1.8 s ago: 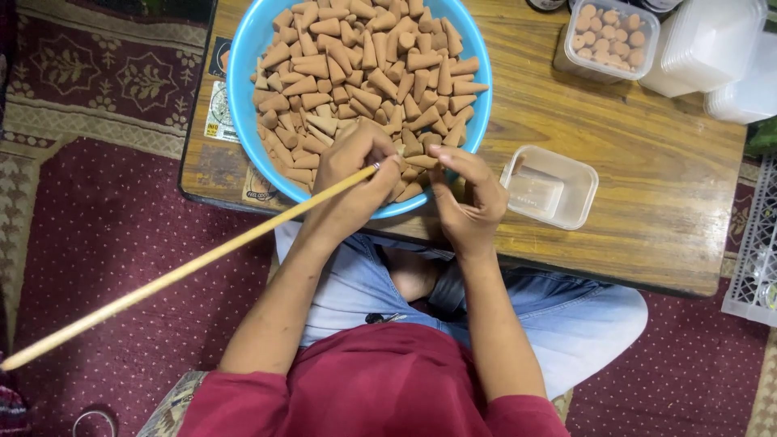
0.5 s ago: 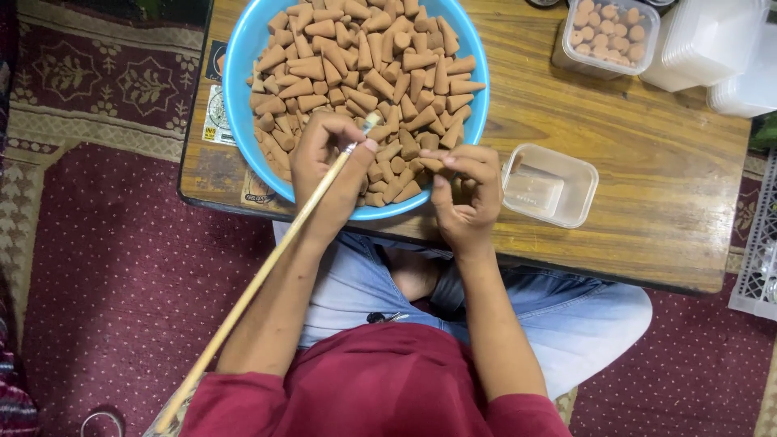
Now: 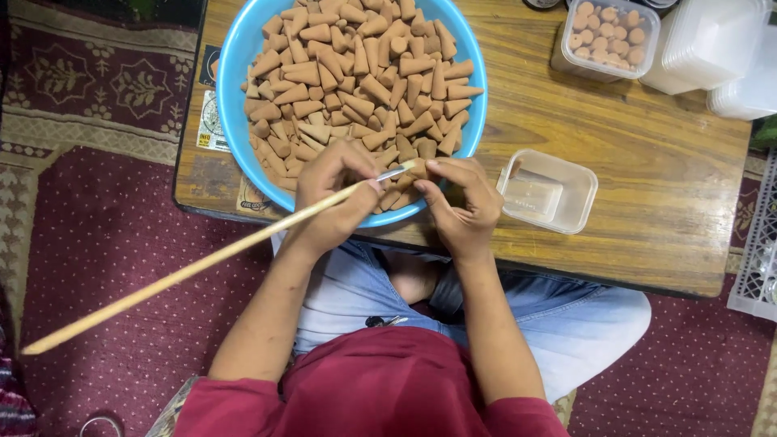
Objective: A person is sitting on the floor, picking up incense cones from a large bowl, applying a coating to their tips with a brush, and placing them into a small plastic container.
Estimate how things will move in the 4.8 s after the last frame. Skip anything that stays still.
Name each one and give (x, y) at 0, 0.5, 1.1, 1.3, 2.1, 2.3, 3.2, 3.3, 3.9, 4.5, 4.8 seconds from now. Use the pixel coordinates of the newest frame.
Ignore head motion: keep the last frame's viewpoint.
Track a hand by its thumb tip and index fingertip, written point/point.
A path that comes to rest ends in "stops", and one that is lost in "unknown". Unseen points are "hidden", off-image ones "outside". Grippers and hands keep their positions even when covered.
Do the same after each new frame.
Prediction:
long wooden paintbrush: (225, 252) (218, 226) (219, 210) (222, 209) (226, 248) (263, 272) (343, 149) stops
brown incense cone: (421, 169) (431, 168) (429, 166) (429, 164) (431, 163) (439, 165) (439, 164) (436, 164) (454, 176) hidden hidden
left hand: (382, 182)/(378, 181) (369, 163)/(368, 167) (382, 171)/(383, 175) (383, 171)/(383, 171) (393, 176)/(387, 177) (358, 146)/(357, 140) (349, 125)/(356, 105) (394, 156)/(400, 137) (459, 173)/(462, 170) (545, 169)/(532, 176) (533, 168)/(525, 172)
right hand: (416, 175)/(431, 162) (423, 173)/(449, 153) (413, 182)/(444, 153) (414, 178)/(445, 151) (428, 168)/(445, 141) (428, 165)/(442, 145) (412, 175)/(444, 152) (409, 173)/(440, 151) (557, 195)/(564, 190) (573, 189)/(585, 163) (568, 184)/(573, 160)

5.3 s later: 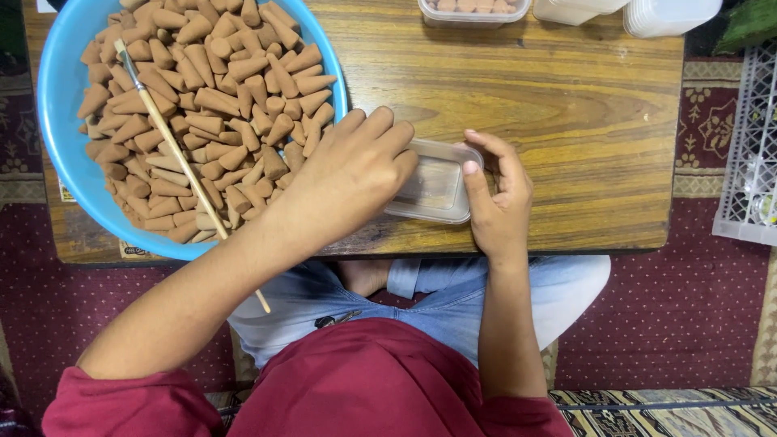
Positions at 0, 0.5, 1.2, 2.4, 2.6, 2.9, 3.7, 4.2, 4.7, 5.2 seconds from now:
long wooden paintbrush: (193, 177) (193, 177) (193, 177) (122, 253) (129, 256) (77, 269) (56, 269) outside outside outside
brown incense cone: hidden hidden hidden hidden hidden hidden (258, 83) (258, 109) (260, 206) (255, 212)
left hand: (402, 152)/(396, 160) (399, 151)/(398, 154) (370, 171)/(364, 160) (157, 197)/(179, 156) (188, 182)/(173, 158) (121, 201)/(156, 146) (127, 180)/(129, 155) (105, 184)/(128, 171) (154, 210)/(156, 199) (199, 214)/(190, 208)
right hand: (467, 160)/(467, 134) (467, 162)/(465, 136) (479, 160)/(475, 136) (529, 185)/(531, 168) (415, 195)/(407, 178) (256, 158)/(233, 138) (270, 97)/(250, 38) (257, 117)/(243, 102) (252, 209)/(242, 189) (248, 222)/(243, 185)

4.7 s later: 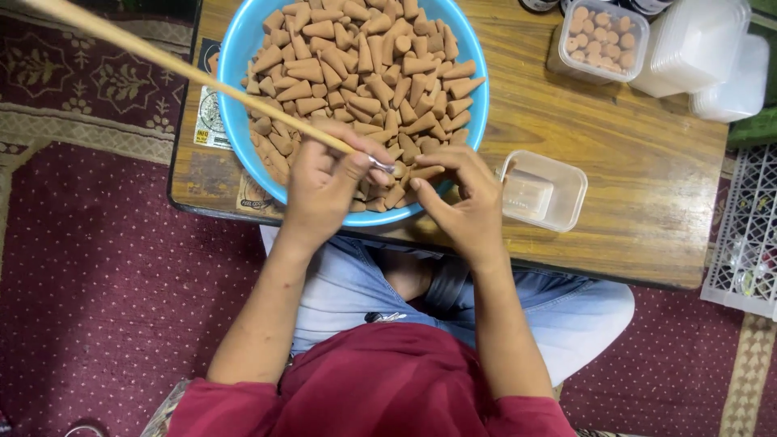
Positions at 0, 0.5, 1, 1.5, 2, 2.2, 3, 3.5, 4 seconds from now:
long wooden paintbrush: (212, 83) (218, 133) (228, 129) (238, 109) (240, 150) (240, 155) (248, 245) (257, 250) (256, 219)
left hand: (367, 151)/(360, 144) (398, 164)/(387, 159) (405, 172)/(394, 173) (412, 178)/(408, 177) (413, 184)/(404, 184) (402, 169)/(394, 169) (407, 165)/(413, 160) (413, 173)/(425, 171) (429, 177)/(431, 172)
right hand: (413, 175)/(419, 155) (404, 187)/(417, 153) (415, 188)/(427, 150) (416, 188)/(424, 155) (415, 189)/(421, 157) (418, 190)/(427, 154) (415, 185)/(428, 148) (430, 173)/(440, 151) (428, 186)/(441, 151)

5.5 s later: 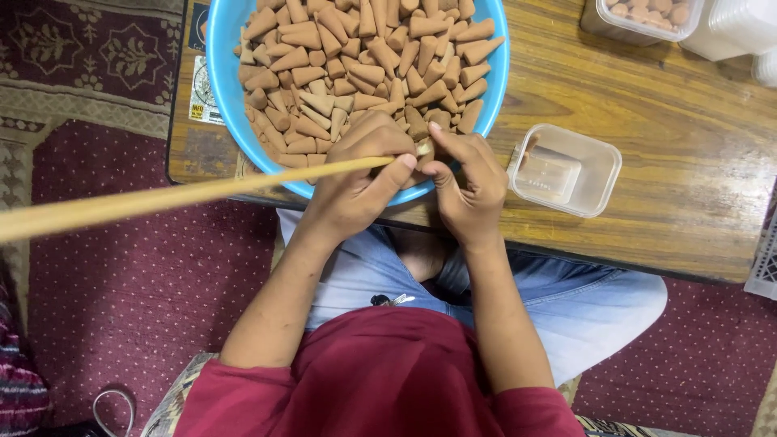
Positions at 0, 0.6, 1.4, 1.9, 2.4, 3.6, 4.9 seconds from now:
long wooden paintbrush: (212, 191) (209, 190) (204, 151) (201, 159) (203, 99) (200, 119) (222, 172)
right hand: (424, 166)/(431, 123) (427, 161)/(432, 127) (440, 147)/(440, 133) (432, 166)/(443, 154) (431, 158)/(420, 130) (420, 163)/(435, 131) (424, 161)/(439, 146)

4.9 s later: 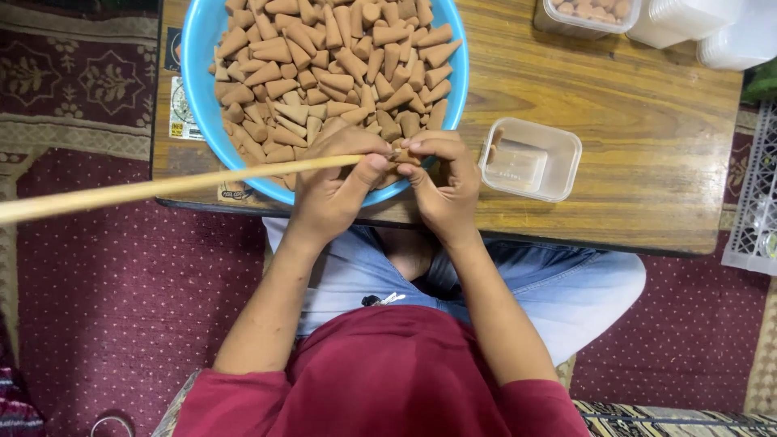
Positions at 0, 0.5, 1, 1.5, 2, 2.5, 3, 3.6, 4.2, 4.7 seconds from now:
long wooden paintbrush: (200, 181) (178, 155) (185, 159) (193, 182) (183, 170) (175, 183) (174, 215) (172, 179) (172, 113) (173, 111)
left hand: (387, 148)/(393, 150) (371, 143)/(380, 158) (375, 141)/(385, 153) (378, 149)/(386, 155) (379, 144)/(381, 166) (376, 141)/(385, 161) (385, 158)/(386, 171) (365, 139)/(377, 158) (382, 149)/(390, 160) (379, 152)/(389, 157)

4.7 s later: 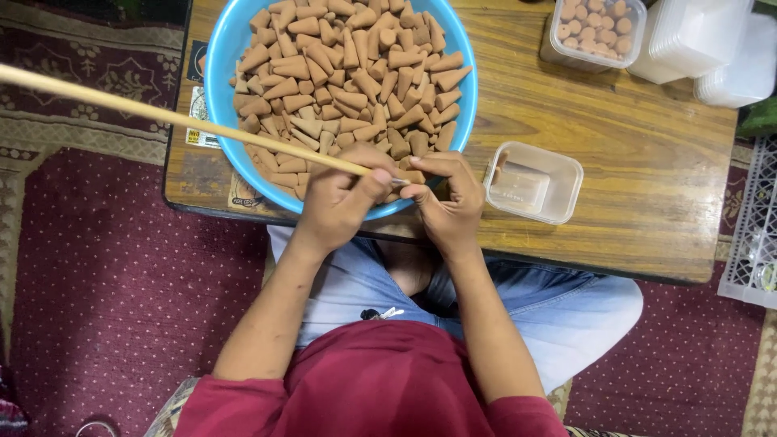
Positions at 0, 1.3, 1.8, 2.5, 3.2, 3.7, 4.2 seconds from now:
long wooden paintbrush: (204, 125) (202, 197) (194, 150) (195, 201) (196, 179) (199, 202) (198, 224)
left hand: (392, 171)/(402, 176) (394, 148)/(396, 148) (398, 166)/(397, 163) (382, 146)/(392, 143) (394, 168)/(396, 166) (395, 161)/(402, 157) (391, 171)/(400, 177)
right hand: (398, 181)/(413, 161) (408, 171)/(421, 150) (406, 169)/(423, 146) (411, 165)/(422, 144) (409, 168)/(420, 163) (399, 170)/(397, 150) (405, 179)/(422, 148)

